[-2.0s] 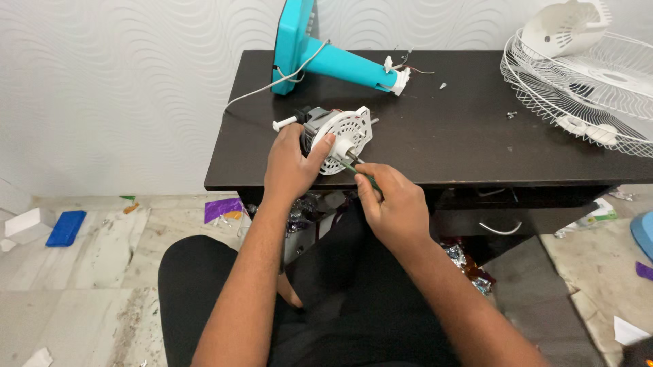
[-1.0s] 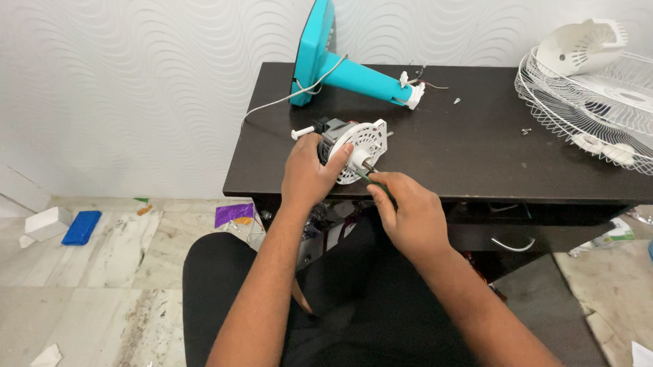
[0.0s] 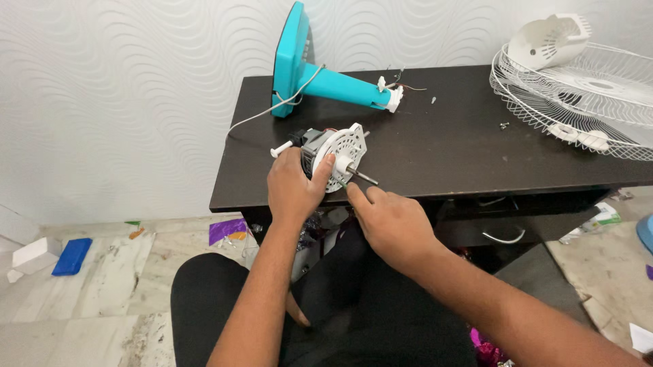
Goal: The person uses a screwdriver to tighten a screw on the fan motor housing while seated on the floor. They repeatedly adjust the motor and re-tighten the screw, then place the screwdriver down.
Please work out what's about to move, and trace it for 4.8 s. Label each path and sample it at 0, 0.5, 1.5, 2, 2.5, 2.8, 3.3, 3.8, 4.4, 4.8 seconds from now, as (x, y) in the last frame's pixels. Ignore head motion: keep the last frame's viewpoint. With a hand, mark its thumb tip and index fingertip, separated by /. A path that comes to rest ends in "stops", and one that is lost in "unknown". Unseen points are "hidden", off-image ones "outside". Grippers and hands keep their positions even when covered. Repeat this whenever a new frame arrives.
green-handled screwdriver: (345, 188) (349, 188) (345, 185) (348, 192) (446, 146) stops
left hand: (333, 156)/(305, 165) (334, 158)/(308, 167) (340, 166)/(306, 167) (337, 167)/(308, 162) (334, 168)/(305, 148) (334, 168)/(310, 153) (335, 168)/(307, 153) (332, 168)/(300, 151) stops
right hand: (357, 210)/(353, 187) (356, 196)/(353, 188) (352, 186)/(344, 191) (355, 193)/(345, 196) (452, 150)/(457, 142) (484, 130)/(487, 130) (515, 137)/(510, 132) (511, 140)/(506, 130) (504, 137)/(507, 133) (493, 140)/(500, 137)

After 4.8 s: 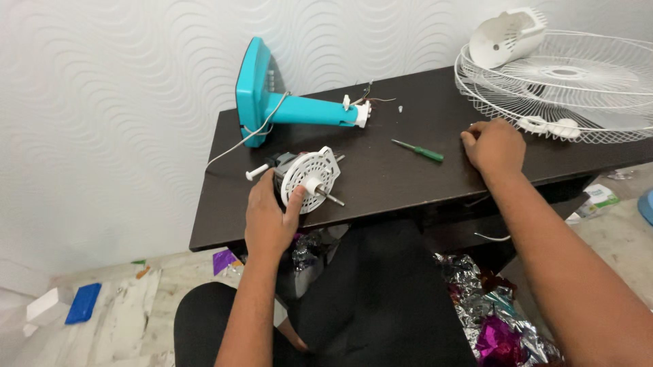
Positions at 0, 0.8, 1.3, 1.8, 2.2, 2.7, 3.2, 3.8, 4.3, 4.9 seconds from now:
small metal screw: (470, 125) (394, 154) (324, 180) hidden hidden hidden hidden hidden hidden hidden
left hand: (301, 187)/(269, 171) (305, 175)/(294, 156) (284, 175)/(295, 161) (284, 178)/(296, 163) (281, 175)/(293, 161) (275, 170)/(288, 159) (277, 168)/(284, 163) (291, 155)/(313, 158) (304, 172)/(314, 162) (300, 171)/(310, 162)
right hand: (465, 135)/(472, 131) (464, 134)/(466, 131) (332, 186)/(332, 177) (327, 144)/(329, 143) (332, 144)/(336, 146) (338, 142)/(343, 145) (334, 143)/(340, 146) (329, 147)/(335, 148) stops

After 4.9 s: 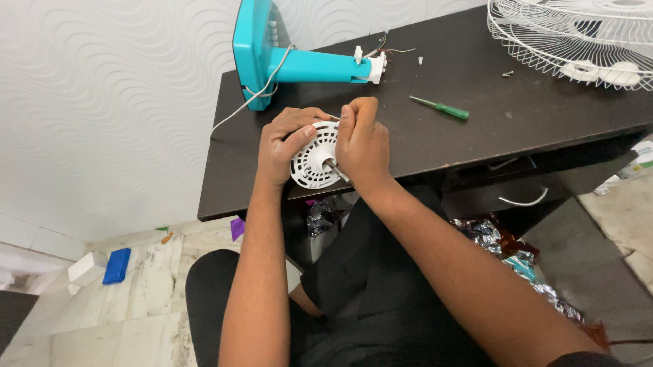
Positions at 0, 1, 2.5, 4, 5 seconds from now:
left hand: (312, 134)/(323, 124) (318, 130)/(329, 124) (318, 136)/(324, 130) (294, 125)/(324, 130) (296, 126)/(325, 128)
right hand: (345, 107)/(353, 109) (351, 104)/(359, 105) (332, 157)/(335, 150) (329, 155)/(331, 148) (321, 157)/(326, 148)

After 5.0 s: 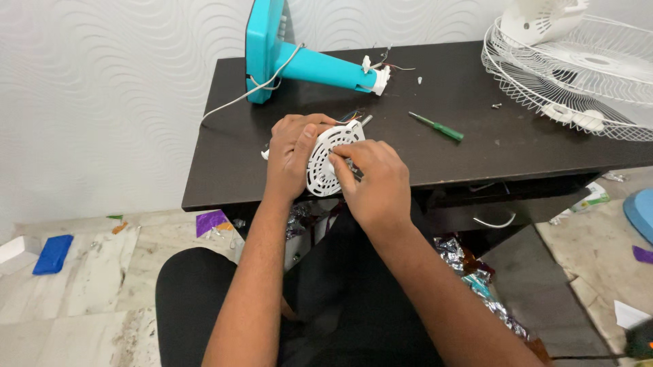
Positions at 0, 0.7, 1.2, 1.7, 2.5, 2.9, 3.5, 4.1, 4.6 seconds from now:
left hand: (311, 125)/(335, 131) (312, 125)/(336, 132) (313, 126)/(336, 130) (313, 126)/(337, 133) (310, 125)/(335, 131) (311, 125)/(335, 131) (323, 130)/(336, 129) (335, 142)/(334, 126) (331, 148)/(327, 124)
right hand: (332, 159)/(337, 151) (332, 160)/(340, 156) (330, 159)/(342, 153) (334, 158)/(337, 152) (331, 156)/(336, 151) (332, 152)/(340, 148) (357, 136)/(363, 137) (435, 124)/(450, 114) (440, 131)/(444, 129)

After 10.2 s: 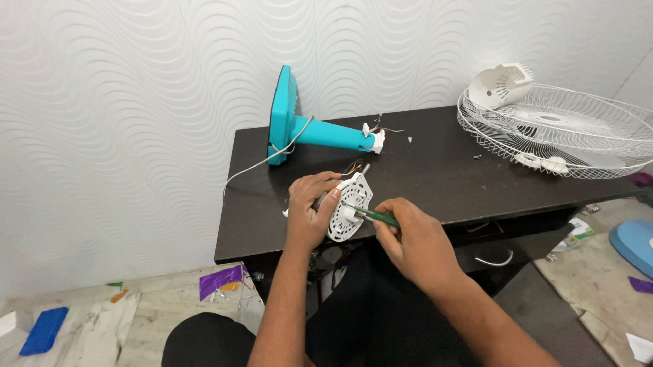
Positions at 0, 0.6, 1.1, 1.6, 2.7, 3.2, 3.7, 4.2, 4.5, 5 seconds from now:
left hand: (337, 192)/(340, 186) (339, 193)/(340, 187) (339, 194)/(340, 187) (340, 194)/(341, 188) (340, 196)/(331, 176) (339, 197)/(337, 179) (333, 192)/(338, 180) (333, 190)/(343, 187) (323, 191)/(341, 189) (324, 191)/(341, 188)
right hand: (377, 224)/(382, 213) (381, 222)/(387, 214) (376, 219)/(383, 216) (370, 221)/(380, 216) (370, 212)/(377, 209) (369, 226)/(373, 206) (367, 224)/(374, 213) (362, 227)/(373, 217) (366, 227)/(374, 217) (370, 226)/(379, 217)

